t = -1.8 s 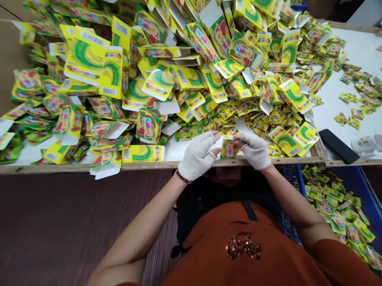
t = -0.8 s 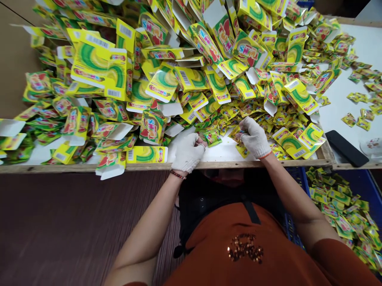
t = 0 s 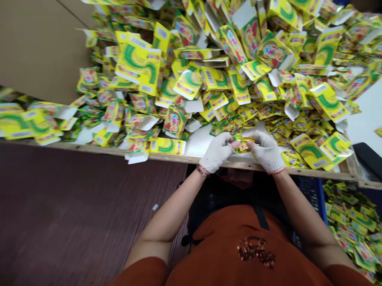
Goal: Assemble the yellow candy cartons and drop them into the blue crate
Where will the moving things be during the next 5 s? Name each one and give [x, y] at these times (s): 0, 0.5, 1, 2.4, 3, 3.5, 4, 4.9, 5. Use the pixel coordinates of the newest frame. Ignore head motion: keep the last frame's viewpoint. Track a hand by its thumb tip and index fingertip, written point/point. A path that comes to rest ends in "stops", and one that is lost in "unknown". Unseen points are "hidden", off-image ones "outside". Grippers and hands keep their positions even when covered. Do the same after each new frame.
yellow candy carton: [174, 122] [174, 122] [208, 135] [238, 150] [243, 151] [242, 148] [242, 150] stops
left hand: [240, 143]/[232, 146] [210, 134]/[203, 129] [206, 130]/[197, 122] [236, 155]/[234, 143] [240, 155]/[240, 142] [238, 146]/[235, 134] [239, 142]/[237, 136] [236, 154]/[243, 148] [238, 152]/[242, 145]
right hand: [246, 142]/[247, 143] [243, 146]/[244, 145] [234, 151]/[236, 145] [250, 145]/[250, 144] [250, 159]/[247, 161] [252, 143]/[250, 137] [246, 143]/[246, 131] [247, 155]/[239, 147] [248, 151]/[241, 145]

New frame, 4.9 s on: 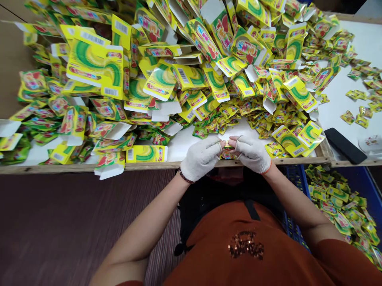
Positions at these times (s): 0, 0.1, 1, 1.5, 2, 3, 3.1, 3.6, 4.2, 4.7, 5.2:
yellow candy carton: hidden hidden hidden hidden hidden [206, 150] [219, 148] [219, 148] [223, 149] [228, 142] [227, 148]
bunch of candy sachets: hidden hidden [240, 149] [225, 145] [229, 142] [229, 140] [236, 151] [240, 141] [233, 145] hidden hidden
left hand: [221, 153]/[228, 146] [223, 150]/[227, 143] [210, 148]/[207, 139] [217, 145]/[212, 143] [226, 144]/[222, 144] [217, 156]/[213, 139] [219, 159]/[228, 137] [221, 154]/[214, 143] [221, 154]/[218, 142] [232, 148]/[228, 133] [223, 146]/[225, 142]
right hand: [233, 153]/[224, 146] [233, 149]/[225, 144] [240, 150]/[244, 147] [226, 144]/[227, 144] [225, 144]/[225, 138] [232, 143]/[226, 141] [238, 152]/[232, 150] [242, 135]/[241, 135] [236, 146]/[241, 151] [235, 146]/[227, 148] [233, 144]/[231, 145]

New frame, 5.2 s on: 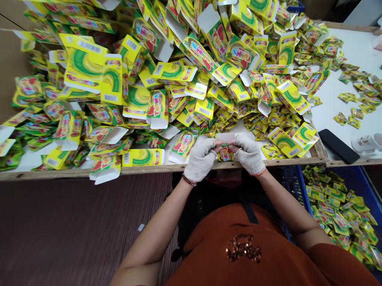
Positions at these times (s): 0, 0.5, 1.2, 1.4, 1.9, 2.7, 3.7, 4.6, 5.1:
yellow candy carton: hidden hidden hidden hidden hidden hidden [176, 105] [209, 145] [219, 149]
bunch of candy sachets: hidden hidden hidden hidden hidden [216, 146] [227, 145] [228, 146] [236, 146]
left hand: [220, 147]/[222, 144] [221, 145]/[222, 145] [217, 158]/[225, 152] [220, 157]/[227, 147] [222, 146]/[221, 132] [214, 148]/[208, 152] [225, 147]/[219, 145] [207, 150]/[215, 134] [217, 157]/[219, 135]
right hand: [230, 146]/[229, 146] [229, 145]/[225, 146] [235, 156]/[224, 149] [235, 152]/[226, 147] [238, 135]/[233, 134] [230, 140]/[233, 136] [228, 143]/[230, 137] [228, 148]/[226, 142] [234, 145]/[238, 139]

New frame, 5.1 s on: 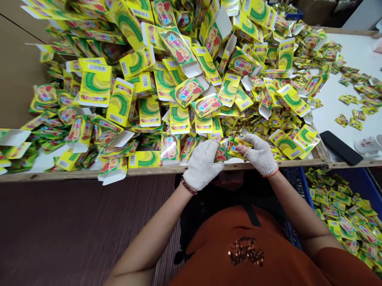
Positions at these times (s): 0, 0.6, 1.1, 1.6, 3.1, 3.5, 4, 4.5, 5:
yellow candy carton: [220, 150] [226, 151] [230, 148] [234, 150] [314, 151] hidden hidden hidden hidden
bunch of candy sachets: hidden hidden hidden hidden hidden hidden [238, 148] [228, 149] [236, 154]
left hand: [219, 159]/[221, 137] [222, 161]/[226, 141] [228, 155]/[230, 133] [227, 149]/[227, 140] [223, 149]/[225, 143] [248, 159]/[242, 160] [239, 153]/[236, 152] [225, 145]/[224, 143] [234, 150]/[234, 149]
right hand: [236, 146]/[239, 141] [237, 150]/[235, 150] [233, 155]/[230, 159] [242, 146]/[241, 140] [295, 134]/[278, 130] [243, 137]/[241, 139] [244, 138]/[243, 137] [237, 143]/[242, 139] [237, 150]/[240, 154]

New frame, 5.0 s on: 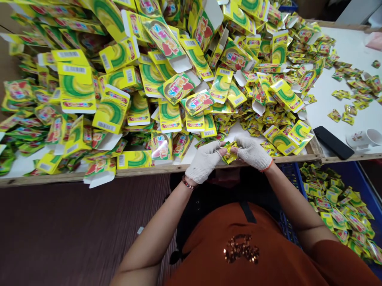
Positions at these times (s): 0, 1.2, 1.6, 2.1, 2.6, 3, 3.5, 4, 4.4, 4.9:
yellow candy carton: hidden [185, 82] [179, 78] [220, 150] [223, 150] [226, 149] [228, 148] [231, 147] stops
bunch of candy sachets: [229, 152] [233, 140] [231, 146] [235, 144] [235, 143] hidden hidden hidden hidden hidden
left hand: [227, 148]/[228, 147] [188, 97]/[184, 91] [183, 91]/[171, 80] [218, 158]/[217, 142] [222, 157]/[221, 144] [223, 156]/[221, 140] [231, 154]/[227, 136] [227, 148]/[226, 138] [225, 142]/[226, 140] [228, 144]/[228, 144]
right hand: [231, 148]/[234, 151] [237, 135]/[237, 133] [234, 140]/[233, 139] [239, 135]/[241, 135] [233, 139]/[234, 139] [237, 144]/[237, 148] [231, 152]/[232, 158] [238, 143]/[238, 138] [237, 141]/[237, 138] [236, 142]/[233, 144]

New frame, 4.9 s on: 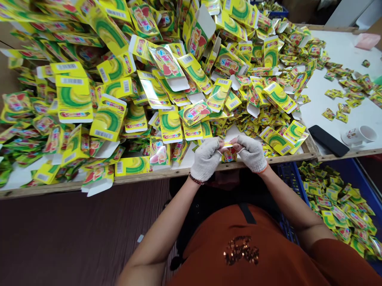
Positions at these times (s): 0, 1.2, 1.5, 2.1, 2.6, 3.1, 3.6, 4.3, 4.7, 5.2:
yellow candy carton: [196, 113] [196, 113] [196, 113] [196, 113] [196, 113] [196, 113] [193, 114] [219, 154] [220, 157] [225, 155]
bunch of candy sachets: hidden hidden hidden [226, 152] [219, 148] [226, 147] [231, 142] [234, 142] [233, 153] hidden
left hand: [225, 147]/[225, 147] [226, 154]/[225, 145] [232, 159]/[226, 158] [226, 150]/[222, 150] [217, 143]/[214, 147] [229, 145]/[220, 144] [217, 129]/[213, 121] [219, 161]/[213, 148] [218, 164]/[219, 149] [221, 162]/[221, 146]
right hand: [232, 144]/[230, 146] [258, 129]/[254, 126] [244, 145]/[244, 137] [247, 134]/[249, 128] [251, 136]/[247, 135] [233, 143]/[234, 147] [227, 143]/[230, 137] [235, 137]/[238, 134] [230, 151]/[227, 149] [236, 154]/[233, 159]

